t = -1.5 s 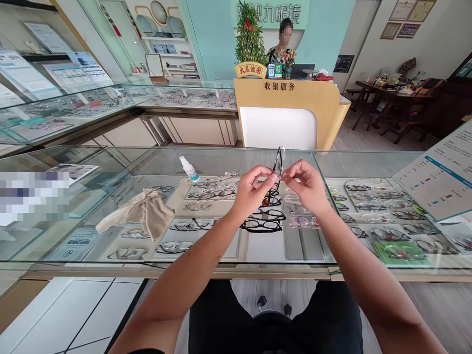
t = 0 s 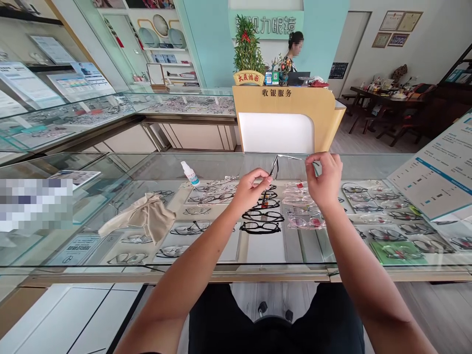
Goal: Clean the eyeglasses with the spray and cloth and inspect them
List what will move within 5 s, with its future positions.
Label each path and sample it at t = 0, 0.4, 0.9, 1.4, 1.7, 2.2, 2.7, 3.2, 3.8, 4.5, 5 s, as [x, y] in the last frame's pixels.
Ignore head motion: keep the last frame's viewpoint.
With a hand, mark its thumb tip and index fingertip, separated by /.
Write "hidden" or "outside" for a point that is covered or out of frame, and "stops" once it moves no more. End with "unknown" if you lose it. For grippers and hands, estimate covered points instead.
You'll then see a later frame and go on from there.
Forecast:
black half-rim eyeglasses: [273, 171] [273, 171] [257, 166] [260, 168] [274, 172] [278, 172] [279, 173] [279, 174] [278, 174] [286, 172] [291, 171]
small white spray bottle: [190, 174] [190, 174] [190, 174] [190, 174] [190, 174] [190, 174] [190, 174] [190, 174] [190, 174] [193, 178] [197, 161]
left hand: [276, 178]/[268, 184] [275, 176]/[268, 181] [260, 166]/[257, 172] [264, 170]/[260, 174] [274, 178]/[273, 183] [272, 181]/[269, 183] [270, 186]/[270, 187] [269, 185]/[268, 187] [257, 176]/[257, 178] [187, 163]/[173, 159] [207, 161]/[202, 156]
right hand: [311, 164]/[306, 165] [279, 181]/[271, 179] [277, 181]/[279, 177] [268, 188]/[270, 178] [265, 190]/[266, 188] [271, 186]/[267, 189] [272, 186]/[269, 191] [270, 185]/[267, 191] [271, 187]/[266, 189] [282, 176]/[274, 184] [288, 172]/[278, 183]

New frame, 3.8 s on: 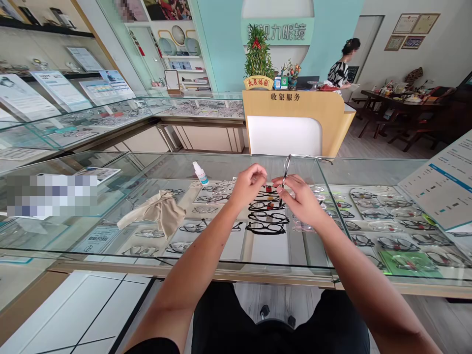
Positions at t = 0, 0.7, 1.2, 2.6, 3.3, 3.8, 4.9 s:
black half-rim eyeglasses: [285, 176] [293, 174] [297, 173] [275, 183] [284, 177] [287, 176] [292, 173]
small white spray bottle: [201, 174] [203, 177] [208, 161] [256, 186] [266, 191] [241, 177] [195, 176]
left hand: [265, 177]/[265, 178] [199, 162]/[186, 159] [218, 161]/[212, 157] [260, 172]/[260, 191] [272, 188]/[261, 200] [243, 162]/[245, 181] [196, 175]/[179, 168]
right hand: [277, 188]/[272, 190] [289, 178]/[281, 185] [295, 174]/[285, 184] [274, 186]/[266, 199] [282, 177]/[272, 187] [286, 175]/[275, 184] [291, 173]/[282, 185]

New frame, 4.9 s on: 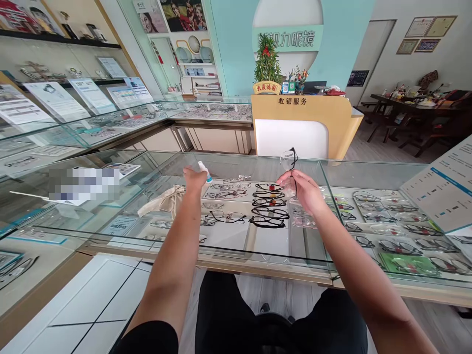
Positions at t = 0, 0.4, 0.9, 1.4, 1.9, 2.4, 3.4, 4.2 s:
black half-rim eyeglasses: [291, 171] [293, 172] [294, 172] [301, 168] [302, 166] [301, 166] [302, 164] [294, 172]
beige cleaning cloth: [165, 202] [170, 213] [181, 201] [197, 184] [269, 194] [280, 191] [279, 181] [273, 178]
left hand: [205, 173]/[190, 166] [188, 202]/[177, 199] unknown
right hand: [289, 171]/[282, 182] [292, 171]/[284, 181] [294, 171]/[286, 180] [301, 166]/[291, 174] [302, 163]/[292, 172] [302, 163]/[291, 173] [302, 162]/[292, 173] [295, 170]/[286, 183]

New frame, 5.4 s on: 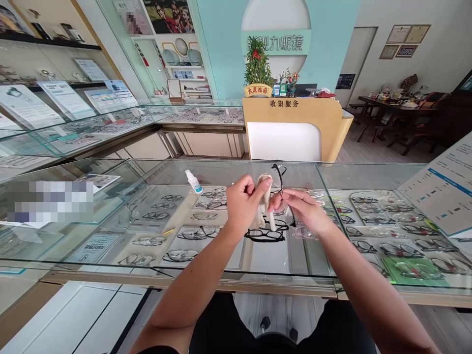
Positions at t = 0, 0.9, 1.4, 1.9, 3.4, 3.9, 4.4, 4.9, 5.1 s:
beige cleaning cloth: [264, 199] [273, 180] [277, 181] [271, 187] [276, 182] [270, 186] [273, 187] [272, 184] [269, 186]
left hand: [269, 179]/[245, 195] [271, 179]/[263, 179] [272, 176]/[269, 185] [277, 184]/[266, 189] [282, 187]/[274, 195] [276, 181]/[269, 190] [267, 176]/[265, 187] [283, 192]/[273, 189] [280, 184]/[271, 190]

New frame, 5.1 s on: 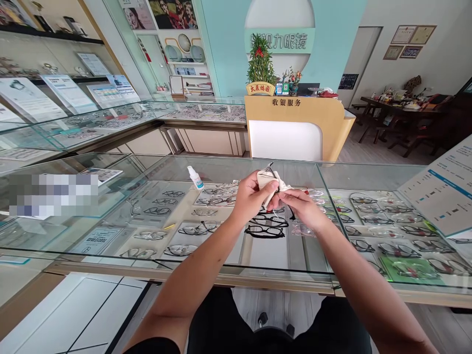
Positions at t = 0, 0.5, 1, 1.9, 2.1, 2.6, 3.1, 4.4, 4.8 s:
black half-rim eyeglasses: [278, 189] [283, 187] [299, 173] [286, 179] [286, 180] [287, 180] [292, 178] [296, 177] [292, 178]
beige cleaning cloth: [270, 183] [273, 182] [277, 188] [281, 207] [281, 208] [283, 203] [288, 198] [289, 197] [282, 200]
left hand: [280, 181]/[271, 187] [271, 176]/[271, 183] [275, 177]/[278, 183] [292, 189]/[285, 200] [294, 193]/[284, 201] [299, 204]/[287, 203] [301, 204]/[293, 197] [299, 202]/[295, 190] [294, 189]/[286, 192]
right hand: [276, 193]/[275, 210] [281, 187]/[277, 204] [303, 172]/[293, 185] [285, 182]/[271, 185] [285, 182]/[271, 186] [287, 182]/[275, 183] [293, 177]/[281, 176] [296, 176]/[286, 179] [290, 181]/[276, 183]

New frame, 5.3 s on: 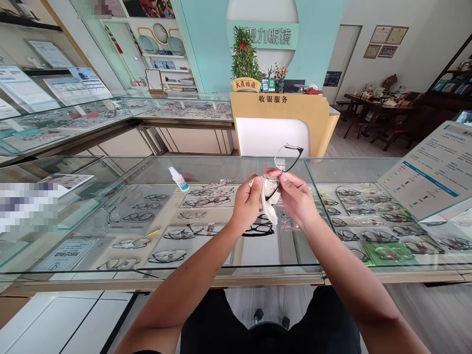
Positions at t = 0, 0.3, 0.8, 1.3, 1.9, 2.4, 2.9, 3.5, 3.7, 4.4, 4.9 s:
black half-rim eyeglasses: [282, 172] [303, 160] [300, 161] [300, 157] [293, 145] [292, 132] [268, 110] [266, 103] [268, 104] [267, 105] [258, 99]
beige cleaning cloth: [267, 196] [260, 183] [232, 186] [249, 154] [244, 132] [242, 136] [216, 120] [218, 129] [221, 130] [223, 132] [215, 125]
left hand: [265, 177]/[259, 196] [247, 168]/[253, 176] [227, 161]/[223, 170] [250, 151]/[264, 145] [279, 156]/[271, 111] [279, 146]/[265, 102] [253, 120]/[226, 82] [252, 119]/[214, 87] [257, 120]/[216, 89] [259, 122]/[215, 86] [247, 115]/[209, 85]
right hand: [281, 175]/[270, 179] [301, 163]/[291, 163] [301, 161]/[292, 168] [301, 158]/[298, 175] [296, 146]/[300, 174] [317, 120]/[309, 128] [288, 127]/[309, 88] [286, 121]/[308, 86] [287, 121]/[307, 87] [288, 123]/[305, 88] [285, 125]/[300, 84]

